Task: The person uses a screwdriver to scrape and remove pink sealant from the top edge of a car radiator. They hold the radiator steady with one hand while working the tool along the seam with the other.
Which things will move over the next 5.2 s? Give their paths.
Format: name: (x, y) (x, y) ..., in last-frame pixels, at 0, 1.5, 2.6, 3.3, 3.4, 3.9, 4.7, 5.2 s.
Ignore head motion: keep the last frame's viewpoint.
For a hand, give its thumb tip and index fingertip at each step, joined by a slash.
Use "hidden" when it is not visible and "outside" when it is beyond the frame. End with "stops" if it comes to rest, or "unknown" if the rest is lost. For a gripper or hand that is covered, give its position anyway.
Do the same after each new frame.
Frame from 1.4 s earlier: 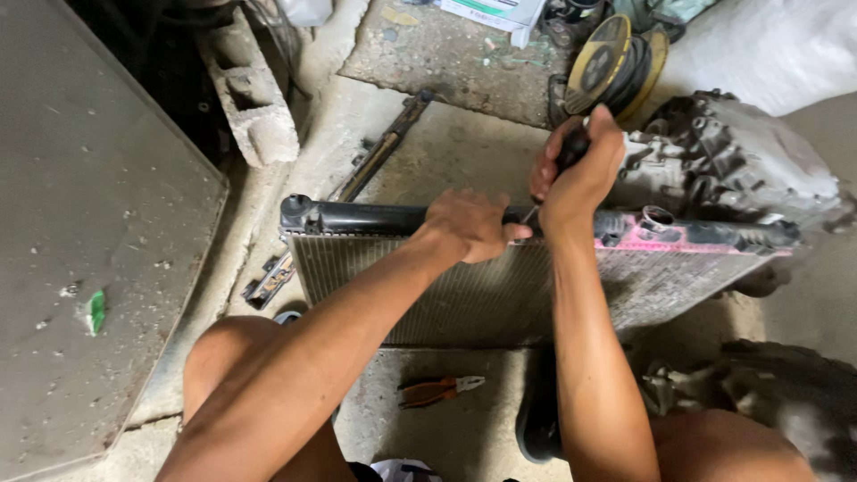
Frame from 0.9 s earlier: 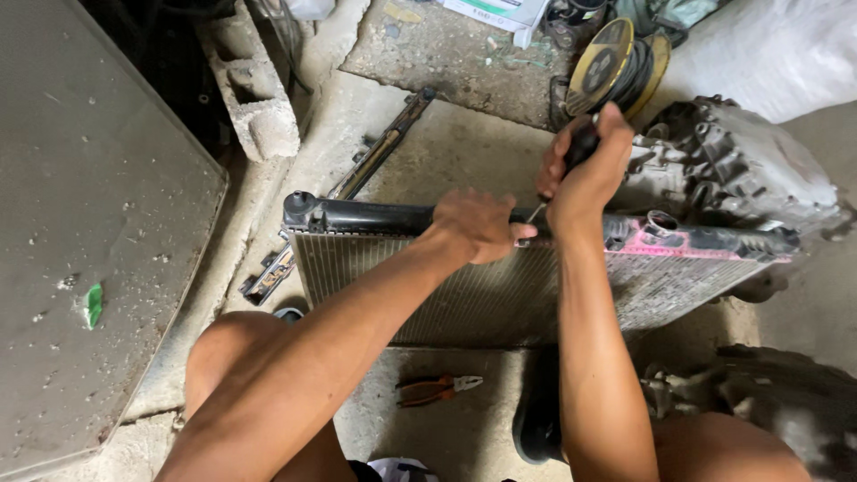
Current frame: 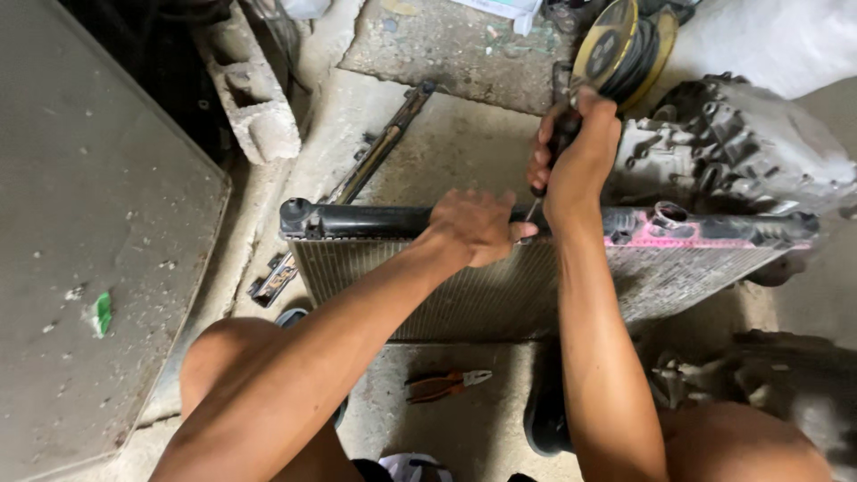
black-handled screwdriver: (558, 147) (570, 154) (579, 157) (578, 172) (571, 185) (573, 149) (579, 178) (554, 135)
right hand: (600, 94)/(557, 139) (610, 106)/(570, 146) (613, 112)/(576, 148) (614, 132)/(575, 166) (607, 149)/(569, 179) (606, 109)/(572, 143) (619, 139)/(576, 171) (593, 66)/(560, 107)

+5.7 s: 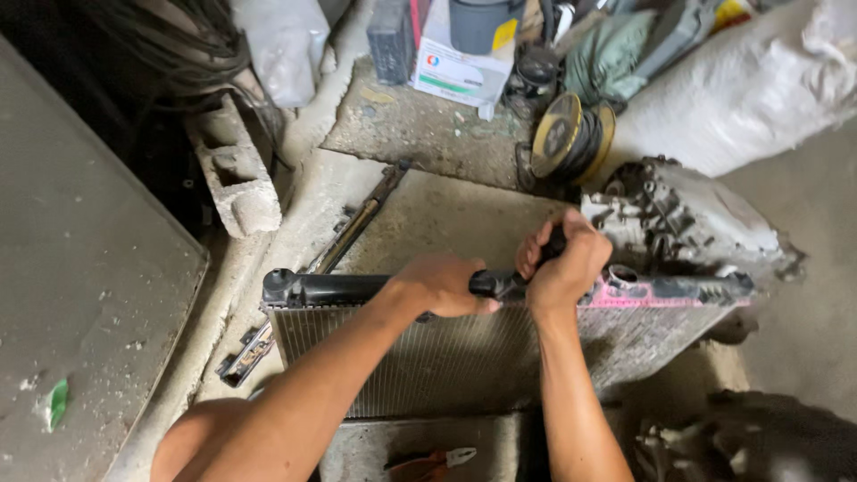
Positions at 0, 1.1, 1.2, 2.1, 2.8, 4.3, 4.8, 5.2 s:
black-handled screwdriver: (548, 250) (510, 215) (514, 233) (544, 249) (541, 263) (557, 279) (560, 279) (551, 264)
left hand: (496, 298)/(477, 274) (472, 259)/(442, 287) (473, 261)/(444, 285) (474, 259)/(443, 288) (473, 259)/(445, 276) (474, 259)/(444, 289) stops
right hand: (578, 214)/(547, 241) (535, 160)/(514, 192) (540, 192)/(517, 223) (587, 216)/(548, 243) (582, 229)/(542, 246) (595, 254)/(554, 281) (592, 253)/(555, 284) (582, 234)/(549, 262)

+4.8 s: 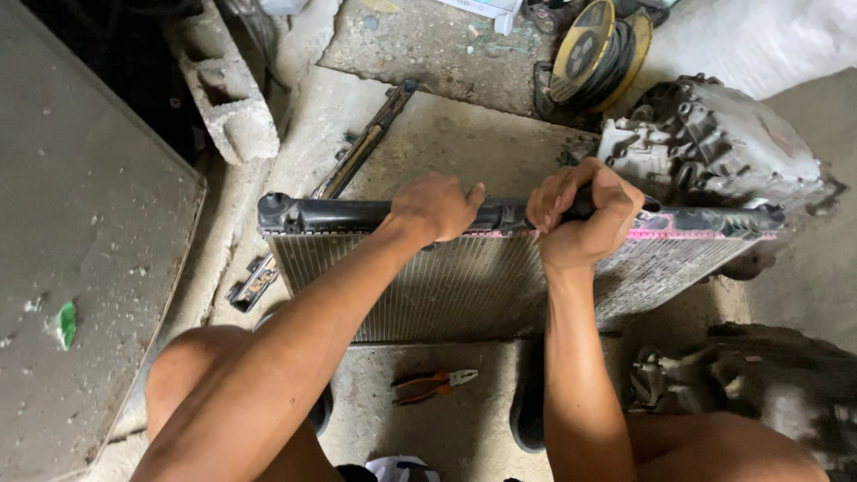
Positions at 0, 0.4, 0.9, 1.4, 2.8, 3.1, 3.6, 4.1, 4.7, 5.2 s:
black-handled screwdriver: (577, 205) (567, 189) (548, 156) (532, 144) (548, 156) (545, 161) (525, 146) (521, 150) (523, 146) (545, 152)
right hand: (617, 175)/(571, 211) (607, 155)/(565, 187) (603, 86)/(563, 133) (581, 62)/(548, 110) (595, 87)/(559, 135) (586, 100)/(554, 143) (566, 59)/(535, 105) (553, 64)/(529, 118) (555, 51)/(532, 104) (589, 76)/(553, 127)

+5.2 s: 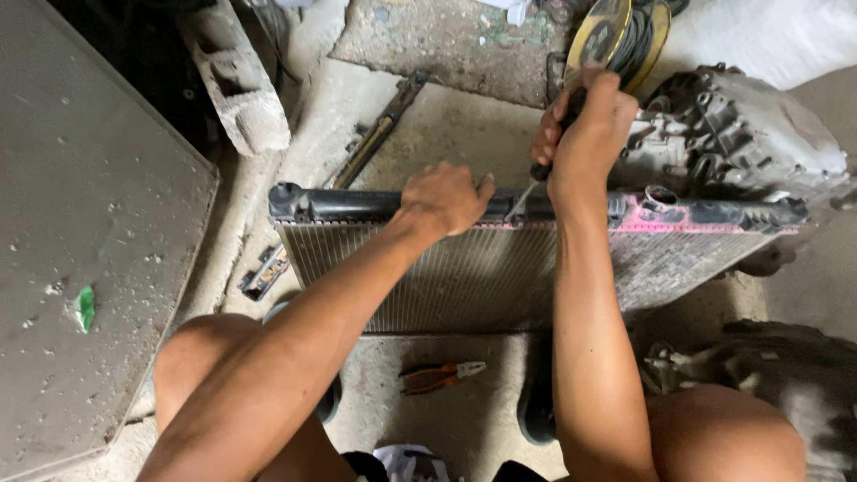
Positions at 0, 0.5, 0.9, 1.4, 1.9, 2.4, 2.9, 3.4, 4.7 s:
black-handled screwdriver: (556, 141) (558, 143) (573, 138) (609, 168) (590, 164) (567, 153) (623, 186) (612, 183) (626, 193)
left hand: (490, 179)/(458, 199) (486, 179)/(455, 204) (477, 179)/(445, 210) (470, 174)/(441, 204) (480, 181)/(445, 207) (501, 193)/(447, 205) (495, 194)/(440, 200) (493, 201)/(453, 184) (515, 208)/(473, 199)
right hand: (602, 62)/(565, 116) (618, 56)/(577, 103) (627, 73)/(588, 116) (668, 116)/(628, 151) (620, 132)/(590, 165) (616, 56)/(575, 109) (713, 149)/(656, 168) (674, 153)/(627, 170) (693, 164)/(636, 192)

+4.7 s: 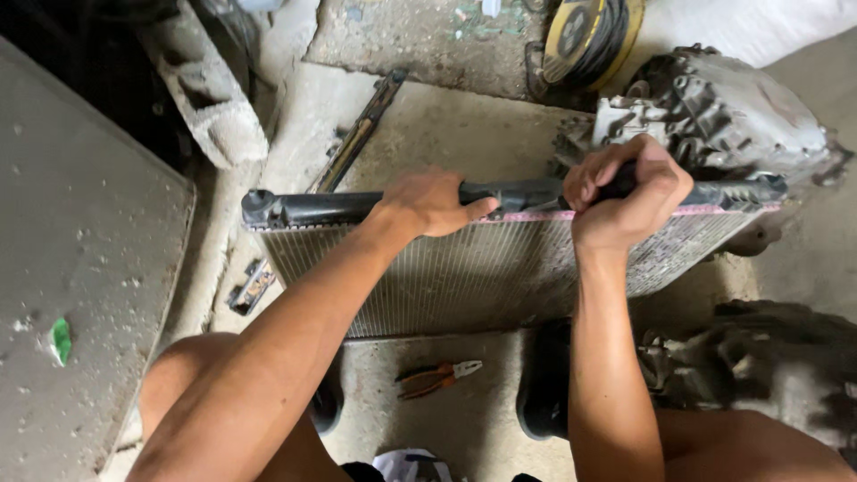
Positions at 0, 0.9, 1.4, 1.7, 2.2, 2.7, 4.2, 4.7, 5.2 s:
black-handled screwdriver: (605, 187) (569, 140) (589, 141) (612, 198) (594, 238) (577, 175) (604, 206) (596, 232) (585, 232)
left hand: (497, 207)/(455, 200) (499, 230)/(462, 200) (482, 231)/(459, 200) (473, 234)/(455, 205) (451, 226)/(448, 206) (451, 226)/(452, 202) (466, 235)/(454, 206) (530, 230)/(485, 198) (531, 229)/(499, 190)
right hand: (670, 155)/(615, 185) (638, 69)/(593, 115) (670, 72)/(619, 117) (701, 190)/(622, 197) (654, 251)/(587, 233) (623, 144)/(570, 171) (642, 183)/(596, 203) (640, 214)/(583, 238) (630, 237)/(566, 231)

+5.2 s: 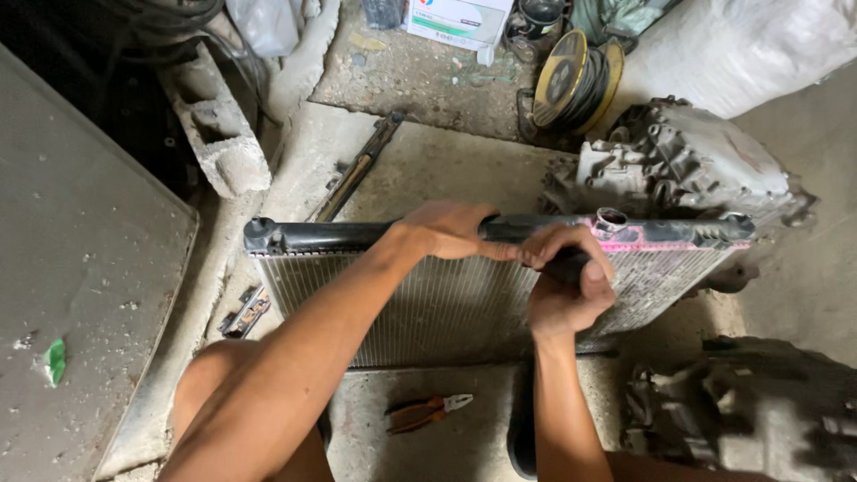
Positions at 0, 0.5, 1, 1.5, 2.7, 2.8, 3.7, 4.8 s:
black-handled screwdriver: (562, 264) (574, 260) (556, 265) (578, 270) (560, 189) (557, 182) (554, 173) (576, 199)
left hand: (517, 261)/(488, 223) (520, 243)/(499, 220) (519, 253)/(500, 224) (514, 269)/(509, 225) (514, 250)/(491, 227) (516, 249)/(493, 226) (516, 247)/(492, 234) (512, 253)/(502, 217)
right hand: (601, 268)/(546, 262) (631, 263)/(558, 271) (603, 263)/(547, 250) (629, 268)/(563, 281) (613, 165)/(549, 197) (612, 155)/(552, 188) (617, 137)/(555, 174) (639, 180)/(571, 212)

